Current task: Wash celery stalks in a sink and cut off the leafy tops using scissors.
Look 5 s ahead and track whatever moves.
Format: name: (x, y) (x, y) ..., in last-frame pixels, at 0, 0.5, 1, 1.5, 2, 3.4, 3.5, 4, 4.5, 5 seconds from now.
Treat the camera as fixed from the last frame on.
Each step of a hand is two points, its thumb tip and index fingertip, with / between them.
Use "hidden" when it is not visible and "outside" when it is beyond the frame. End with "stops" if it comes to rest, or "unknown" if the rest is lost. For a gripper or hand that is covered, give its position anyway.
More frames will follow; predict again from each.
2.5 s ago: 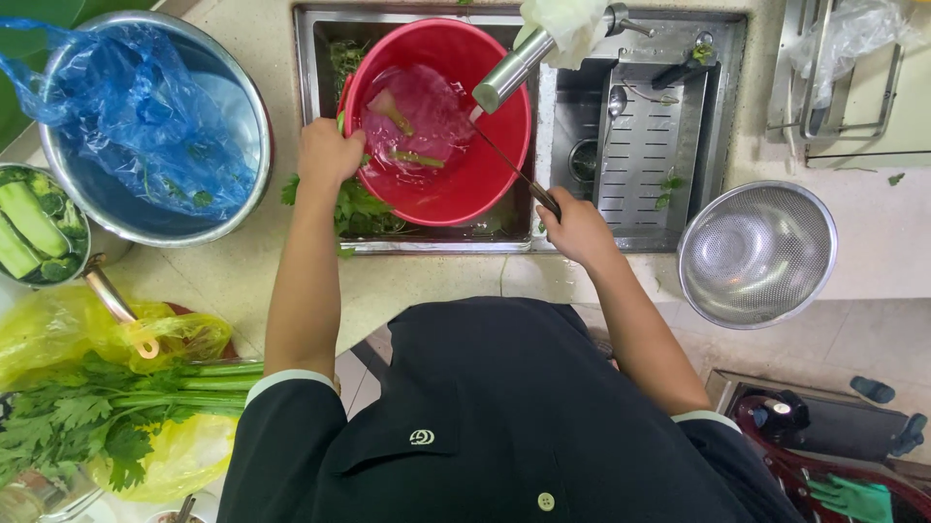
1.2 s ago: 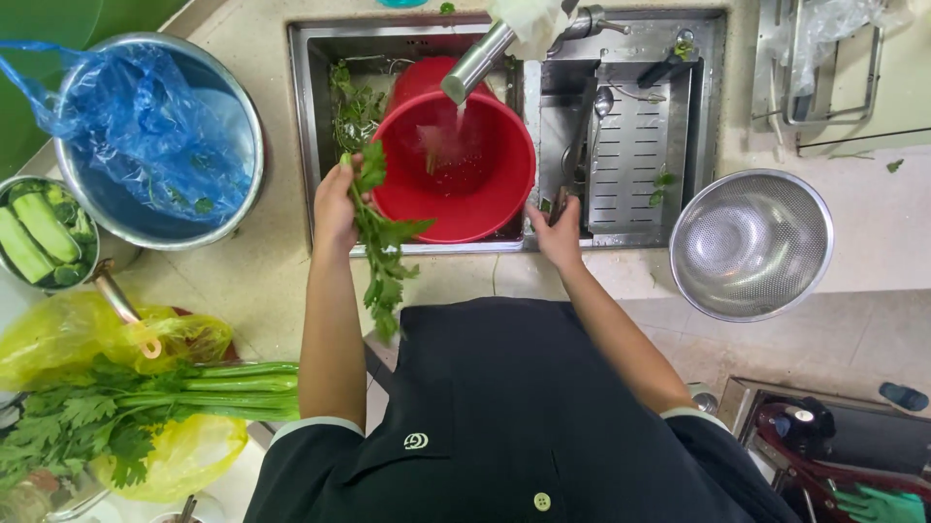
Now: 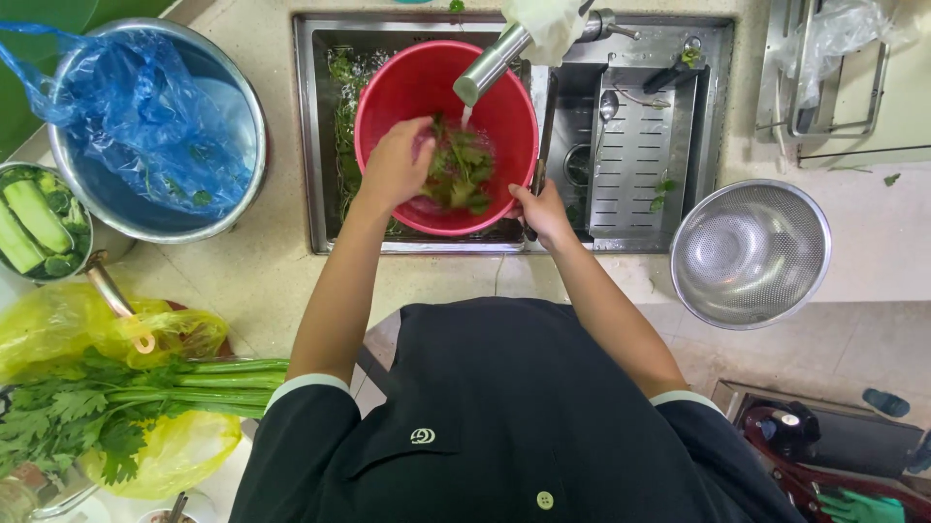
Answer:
red plastic bucket: (445, 138) (474, 162) (472, 159) (471, 182) (446, 189) (420, 161) (418, 156) (435, 135) (463, 123) (467, 145)
kitchen knife: (544, 145) (579, 187) (629, 169) (626, 157) stops
celery bunch: (138, 404) (138, 404) (138, 404) (138, 404) (169, 433) (138, 400) (133, 389) (140, 357) (177, 276) (282, 174)
leafy celery sprig: (458, 169) (465, 201) stops
left hand: (430, 143)/(427, 119) (417, 199)/(380, 169) (423, 202)/(381, 177) (343, 295)/(326, 285) (263, 404)/(259, 421) (302, 380)/(272, 361) (305, 376)/(273, 354) (305, 352)/(279, 332) (341, 309)/(291, 284) (412, 230)/(358, 202)
right hand: (512, 186)/(511, 189) (569, 199)/(565, 204) (608, 209)/(642, 192) (461, 253)/(451, 215) (442, 268)/(424, 208) (419, 274)/(410, 236) (416, 237)/(449, 181) (449, 199)/(448, 167) (480, 216)/(463, 198) (481, 240)/(461, 214)

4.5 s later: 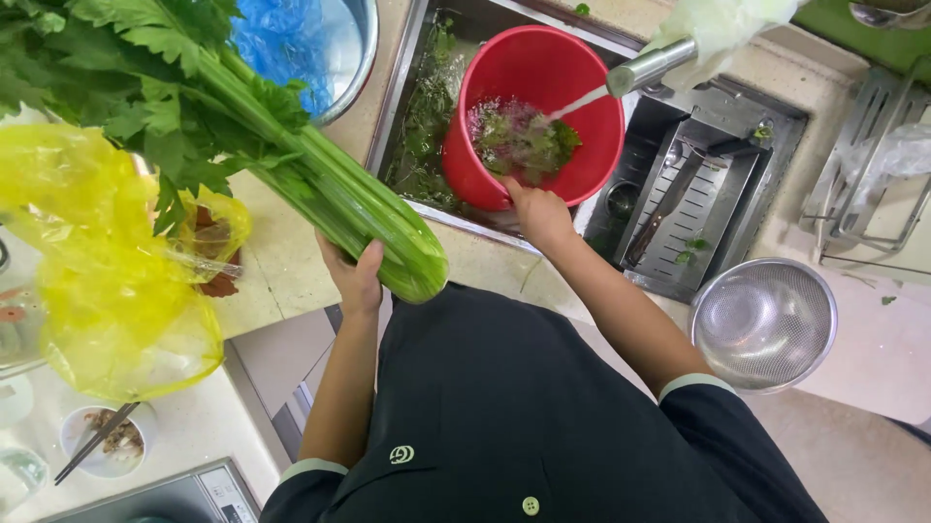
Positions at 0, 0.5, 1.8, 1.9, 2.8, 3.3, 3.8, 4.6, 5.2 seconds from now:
red plastic bucket: (534, 116) (530, 137) (491, 121) (491, 121) (491, 121) (491, 121) (491, 121) (534, 125) (589, 116)
celery bunch: (269, 138) (399, 83) (292, 95) (252, 99) (178, 206) (216, 162) stops
leafy celery stalk: hidden hidden (653, 76) (704, 91) (540, 100) (535, 117) (438, 192) (457, 177) (480, 170)
left hand: (375, 244)/(330, 205) (470, 193)/(424, 149) (410, 185)/(363, 150) (361, 188)/(314, 148) (282, 249)/(240, 249) (416, 221)/(410, 210) (535, 238)/(517, 205) (487, 186)/(470, 170) (504, 179)/(489, 163)
right hand: (520, 208)/(510, 185) (519, 229)/(507, 198) (548, 187)/(544, 185) (604, 176)/(601, 169) (556, 193)/(536, 177) (564, 231)/(562, 207) (596, 266)/(594, 228) (516, 212)/(510, 186) (607, 215)/(612, 196)

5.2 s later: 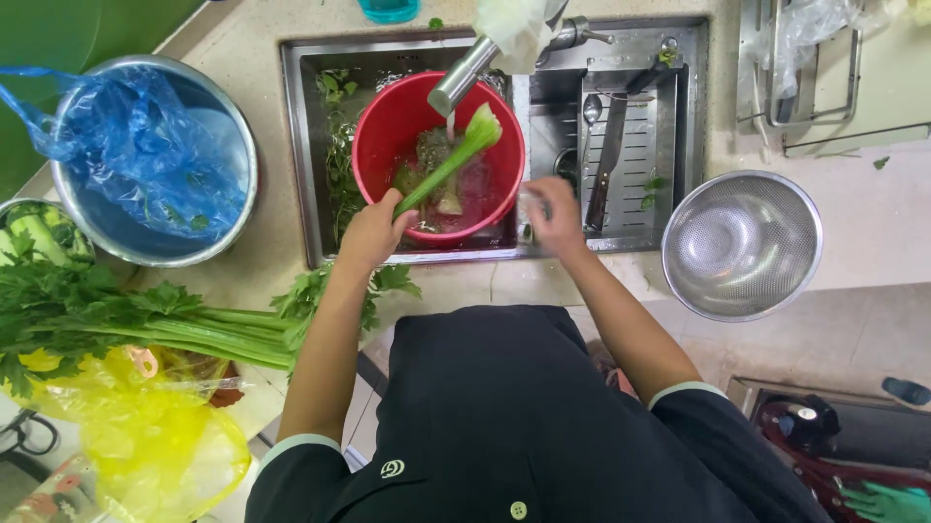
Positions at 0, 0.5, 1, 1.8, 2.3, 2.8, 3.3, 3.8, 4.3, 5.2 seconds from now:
red plastic bucket: (438, 157) (438, 157) (438, 157) (438, 157) (438, 157) (438, 157) (438, 157) (438, 157) (407, 141) (424, 168)
kitchen knife: (607, 160) (600, 161) (573, 156) (450, 201) (438, 196) (427, 191) (472, 183) (477, 181) (495, 148) (540, 123)
leafy celery stalk: (390, 215) (388, 223) (374, 224) (377, 247) (374, 250) (376, 251) (364, 254) (357, 235) (366, 226) (373, 220)
left hand: (414, 215)/(396, 205) (405, 217)/(396, 204) (390, 198)/(382, 202) (403, 227)/(387, 221) (401, 227)/(383, 219) (403, 229)/(388, 224) (396, 232)/(393, 204) (406, 200)/(393, 178) (403, 233)/(397, 213) (387, 223)/(382, 203)
right hand: (530, 205)/(527, 186) (575, 216)/(604, 201) (575, 216)/(572, 215) (487, 240)/(492, 235) (478, 232)/(487, 226) (461, 223)/(469, 221) (490, 236)/(500, 236) (487, 232)/(490, 233) (462, 201)/(478, 196) (500, 197)/(516, 187)

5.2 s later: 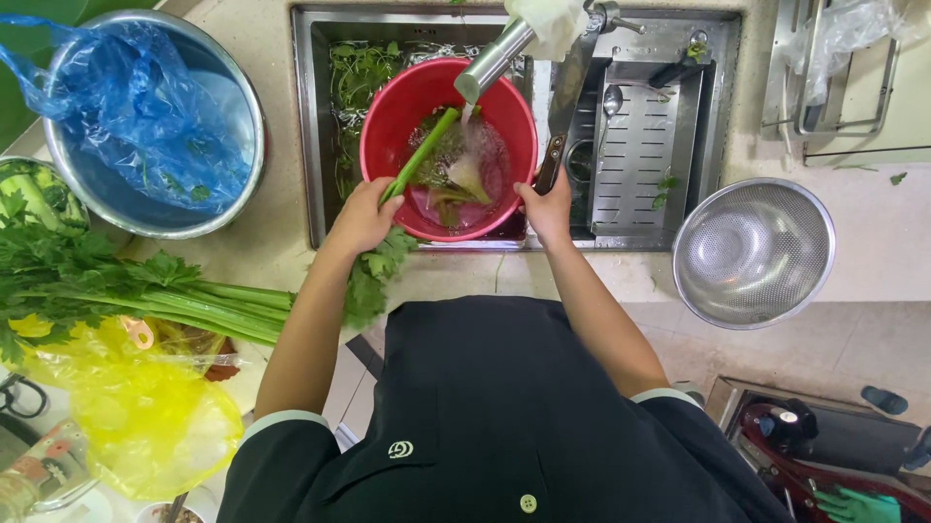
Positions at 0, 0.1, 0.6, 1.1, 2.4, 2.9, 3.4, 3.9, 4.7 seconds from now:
red plastic bucket: (448, 150) (450, 156) (449, 160) (434, 144) (434, 144) (434, 144) (449, 128) (445, 131) (389, 152)
kitchen knife: (566, 109) (568, 114) (569, 117) (451, 198) (439, 206) (512, 157) (599, 138) (623, 138) (594, 157)
celery bunch: (131, 293) (131, 293) (131, 293) (131, 293) (131, 293) (131, 293) (131, 293) (131, 293) (121, 311)
leafy celery stalk: (386, 200) (377, 214) (369, 228) (363, 231) (308, 243) (405, 138) (417, 122) stops
left hand: (401, 205)/(396, 183) (399, 203)/(395, 180) (397, 210)/(382, 196) (397, 208)/(384, 208) (394, 213)/(382, 211) (455, 205)/(470, 193) (458, 231)/(456, 195) (447, 211)/(464, 197) (242, 299)/(218, 309)
right hand: (518, 185)/(536, 175) (522, 184)/(540, 174) (536, 178)/(548, 177) (494, 261)/(497, 245) (477, 256)/(486, 248) (525, 222)/(534, 216) (588, 206)/(595, 201) (597, 182)/(630, 166) (447, 191)/(453, 180)

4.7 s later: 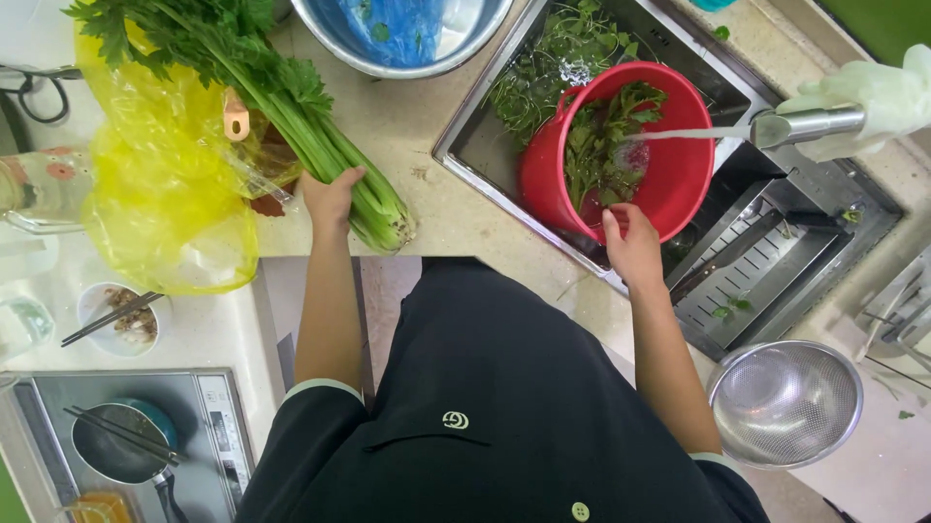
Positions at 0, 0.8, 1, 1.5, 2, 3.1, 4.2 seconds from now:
red plastic bucket: (618, 153) (681, 160) stops
celery bunch: (284, 109) (541, 80) (588, 81) (603, 80) (576, 75) (596, 108) (349, 72)
leafy celery stalk: hidden hidden hidden hidden (665, 87) hidden (902, 268)
left hand: (359, 167)/(325, 158) (530, 183)/(513, 112) (561, 184)/(554, 123) (572, 168)/(564, 100) (567, 162)/(555, 97) (556, 190)/(561, 111) (410, 122)/(380, 83)
right hand: (608, 212)/(614, 206) (589, 202)/(605, 178) (566, 200)/(599, 160) (576, 180)/(611, 152) (590, 177)/(619, 160) (641, 206)/(625, 187) (779, 233)/(776, 227)

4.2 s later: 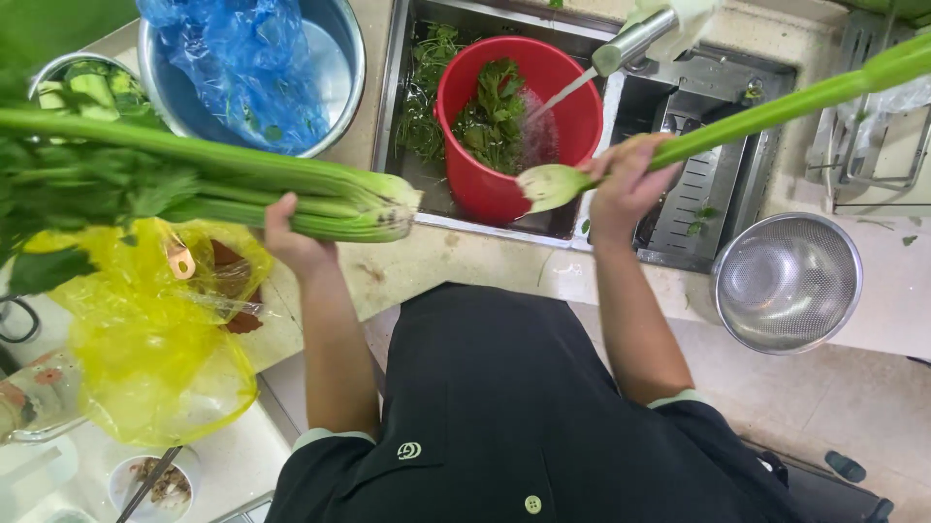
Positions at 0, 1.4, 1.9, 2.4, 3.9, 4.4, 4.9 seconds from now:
kitchen knife: (655, 196) (655, 196) (655, 196) (655, 196) (648, 180) (557, 169) (515, 132)
celery bunch: (204, 189) (260, 218) (279, 218) (292, 224) stops
leafy celery stalk: (756, 119) (705, 211) (703, 199) (693, 201) (350, 187) (378, 181) (405, 172)
left hand: (290, 202)/(251, 181) (296, 323)/(242, 278) (318, 310)/(249, 281) (419, 208)/(408, 181) (388, 148)/(417, 143) (411, 151)/(441, 153) (452, 138)/(470, 141)
right hand: (645, 140)/(642, 136) (611, 145)/(598, 139) (610, 145)/(592, 141) (609, 141)/(591, 132) (617, 221)/(620, 228) (586, 230)/(586, 222) (529, 193)/(538, 181)

